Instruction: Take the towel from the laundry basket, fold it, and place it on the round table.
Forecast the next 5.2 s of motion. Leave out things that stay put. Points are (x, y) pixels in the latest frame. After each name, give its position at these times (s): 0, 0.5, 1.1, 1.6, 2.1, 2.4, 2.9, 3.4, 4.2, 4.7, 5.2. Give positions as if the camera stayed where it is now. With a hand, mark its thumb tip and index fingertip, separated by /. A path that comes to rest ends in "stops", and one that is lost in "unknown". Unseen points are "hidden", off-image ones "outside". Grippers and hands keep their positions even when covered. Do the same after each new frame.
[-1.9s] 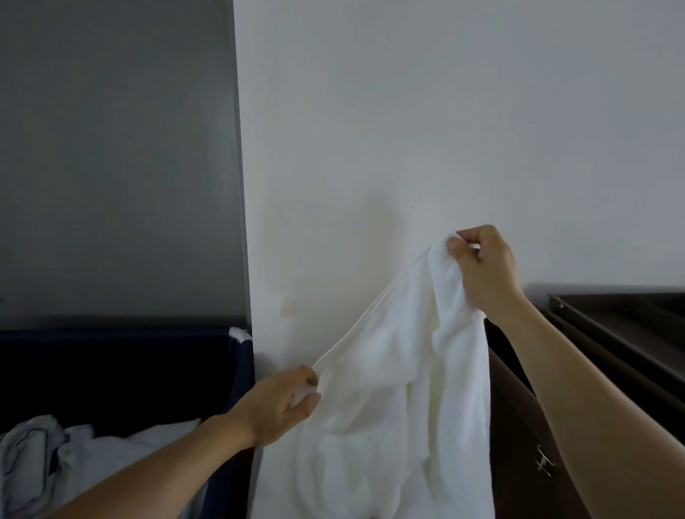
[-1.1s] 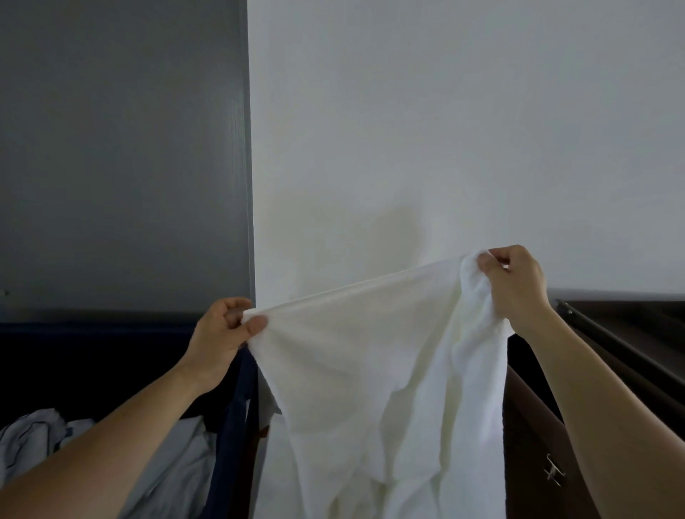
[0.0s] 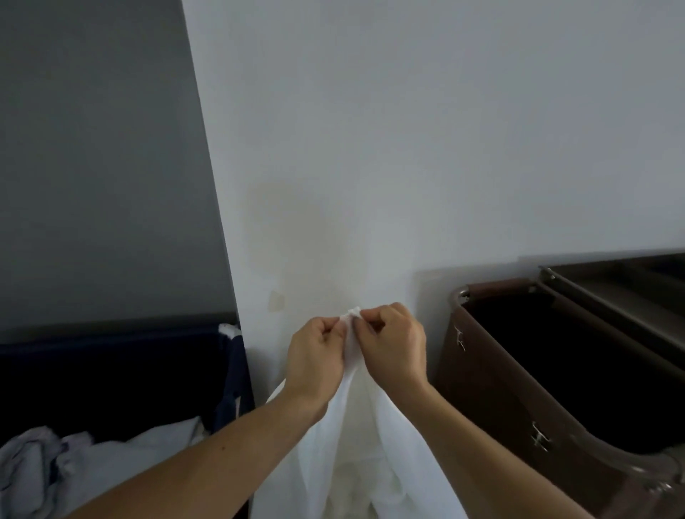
white towel: (362, 444) (354, 441) (361, 361) (366, 322) (328, 374) (319, 389) (321, 404) (313, 271) (325, 267) (332, 284) (338, 299)
left hand: (340, 318)/(350, 325) (342, 315)/(345, 315) (338, 213)/(356, 206) (303, 156)/(310, 151) (241, 230)/(243, 230) (227, 240)/(231, 244) (231, 255)/(233, 258) (149, 88)/(158, 89) (151, 104)/(166, 101) (201, 142)/(191, 170) (211, 168)/(218, 180)
right hand: (358, 317)/(356, 320) (355, 334)/(333, 326) (355, 280)/(353, 251) (384, 265)/(396, 248) (427, 336)/(422, 318) (417, 353)/(411, 338) (410, 387)/(423, 378) (457, 102)/(489, 74) (463, 48)/(462, 63) (479, 95)/(478, 108) (460, 151)/(460, 165)

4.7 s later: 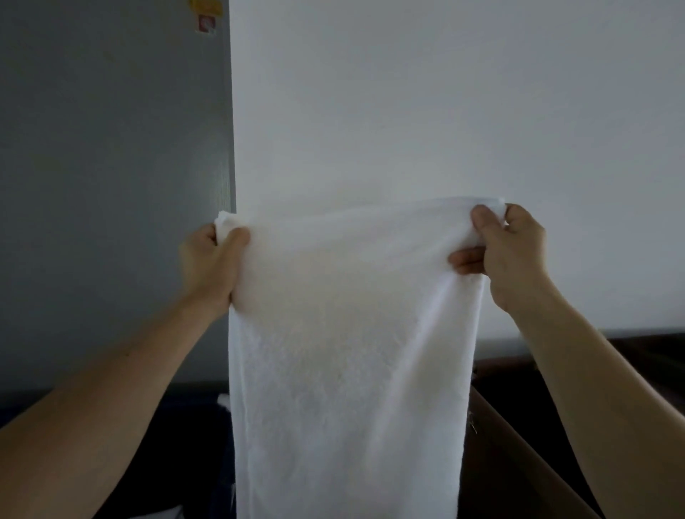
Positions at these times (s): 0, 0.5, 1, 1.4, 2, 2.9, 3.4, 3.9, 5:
white towel: (353, 364) (356, 377) (365, 307) (370, 328) outside outside outside outside outside
left hand: (246, 234)/(234, 256) (248, 252)/(252, 262) (249, 153)/(249, 169) (227, 206)/(233, 216) outside outside (275, 496)/(273, 505) (281, 510)/(263, 494) outside
right hand: (478, 207)/(478, 217) (463, 246)/(464, 257) (468, 158)/(470, 166) (495, 209)/(497, 221) outside (428, 518)/outside (420, 501)/(421, 506) (412, 506)/(425, 504) outside

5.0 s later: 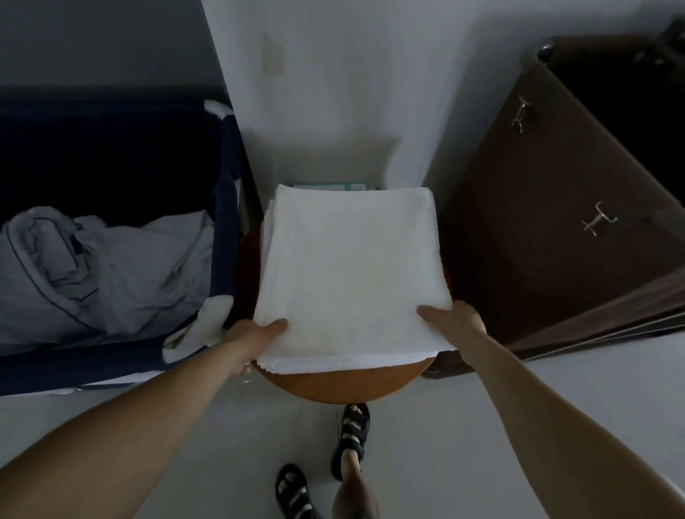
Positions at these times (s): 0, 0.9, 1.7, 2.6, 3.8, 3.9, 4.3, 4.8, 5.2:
white towel: (353, 276) (352, 261) (345, 152) (347, 261) (348, 269) stops
left hand: (286, 318)/(260, 337) (277, 300)/(279, 306) (253, 103)/(247, 109) (251, 266)/(255, 279) (338, 291)/(321, 257) (332, 277)/(314, 244) (323, 236)/(298, 209) (318, 220)/(293, 200) (331, 289)/(308, 261)
right hand: (418, 307)/(442, 312) (423, 277)/(417, 284) (429, 103)/(446, 95) (434, 258)/(436, 275) (370, 278)/(382, 247) (378, 254)/(390, 228) (377, 228)/(392, 201) (370, 217)/(384, 195) (374, 280)/(386, 249)

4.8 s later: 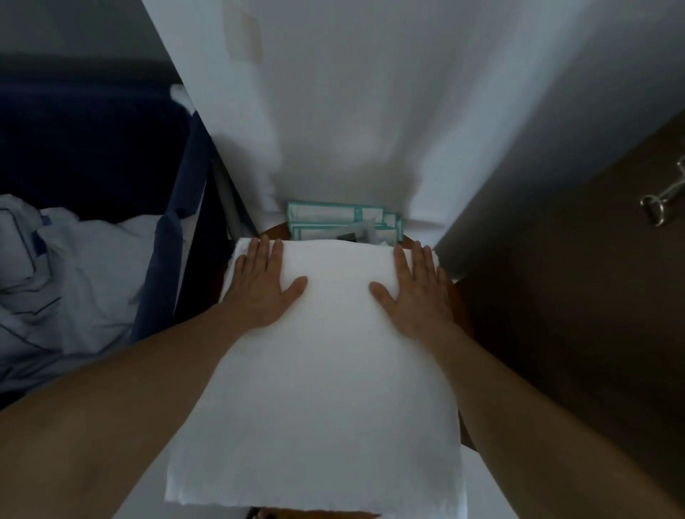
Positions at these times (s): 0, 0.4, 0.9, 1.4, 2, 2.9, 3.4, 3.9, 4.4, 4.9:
white towel: (94, 280) (94, 280) (94, 280) (94, 280) (94, 280) (94, 280) (76, 246) outside hidden hidden
left hand: (301, 277)/(274, 240) (295, 405)/(274, 347) (285, 446)/(275, 381) (243, 431)/(233, 352) outside (74, 253)/(79, 239) (102, 269)/(92, 231) (52, 274)/(61, 258) outside unknown
right hand: (375, 280)/(401, 246) (361, 398)/(388, 346) (355, 439)/(379, 389) (316, 448)/(351, 383) (38, 324)/(68, 237) (122, 266)/(140, 230) (133, 259)/(136, 248) (69, 264)/(74, 260) outside unknown

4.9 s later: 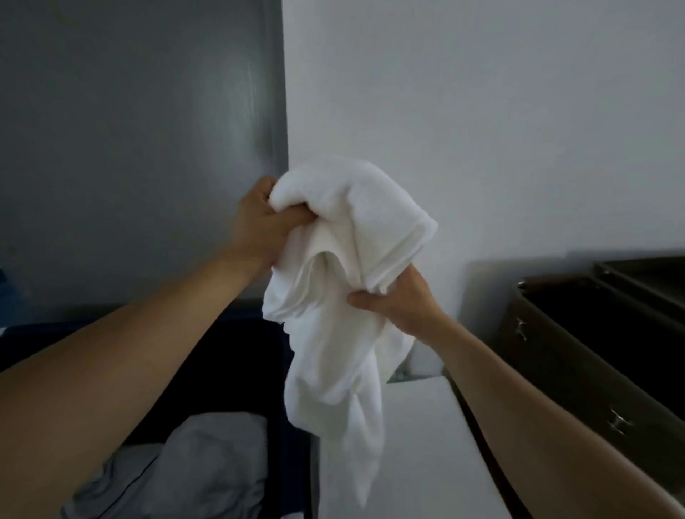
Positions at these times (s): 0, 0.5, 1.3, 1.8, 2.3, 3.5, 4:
white towel: (345, 294) (418, 426) (449, 377) (442, 440) (455, 386) (459, 414) (449, 415)
left hand: (317, 209)/(295, 201) (362, 381)/(357, 339) (372, 294)/(372, 301) (433, 378)/(425, 364) (381, 317)/(384, 319) (435, 316)/(446, 331) (410, 299)/(416, 312)
right hand: (344, 300)/(373, 247) (412, 372)/(425, 345) (475, 321)/(486, 317) (440, 363)/(435, 351) (506, 297)/(504, 288) (465, 329)/(474, 325) (464, 342)/(479, 346)

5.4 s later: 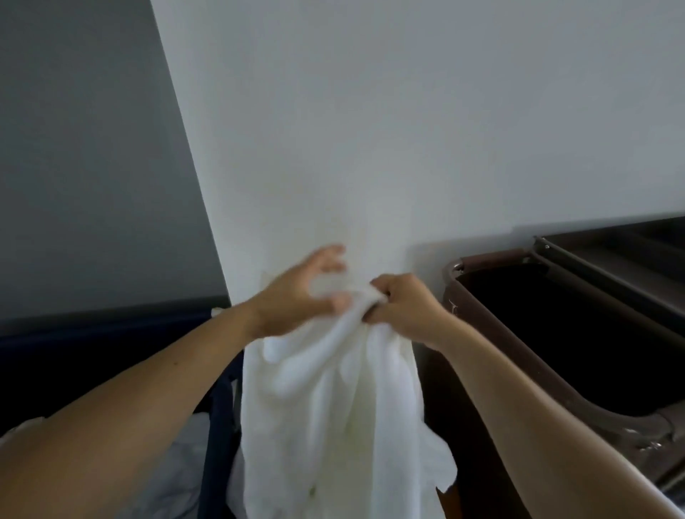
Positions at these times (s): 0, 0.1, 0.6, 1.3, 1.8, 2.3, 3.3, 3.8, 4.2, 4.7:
white towel: (337, 412) (340, 428) (345, 405) (337, 352) (340, 377) (346, 407) (334, 426) (336, 415) (325, 474) (329, 477)
left hand: (348, 298)/(348, 254) (349, 341)/(344, 329) (310, 293)/(299, 300) (333, 172)/(348, 166) (348, 239)/(359, 225) (311, 293)/(309, 290) (339, 360)/(335, 343) (318, 308)/(332, 316) (352, 427)/(352, 441) (320, 409)/(314, 371)
right hand: (364, 319)/(363, 309) (358, 337)/(355, 325) (393, 316)/(399, 318) (376, 283)/(367, 274) (360, 290)/(372, 264) (379, 379)/(388, 371) (362, 340)/(363, 307) (389, 332)/(386, 320) (358, 450)/(342, 404) (355, 430)/(365, 428)

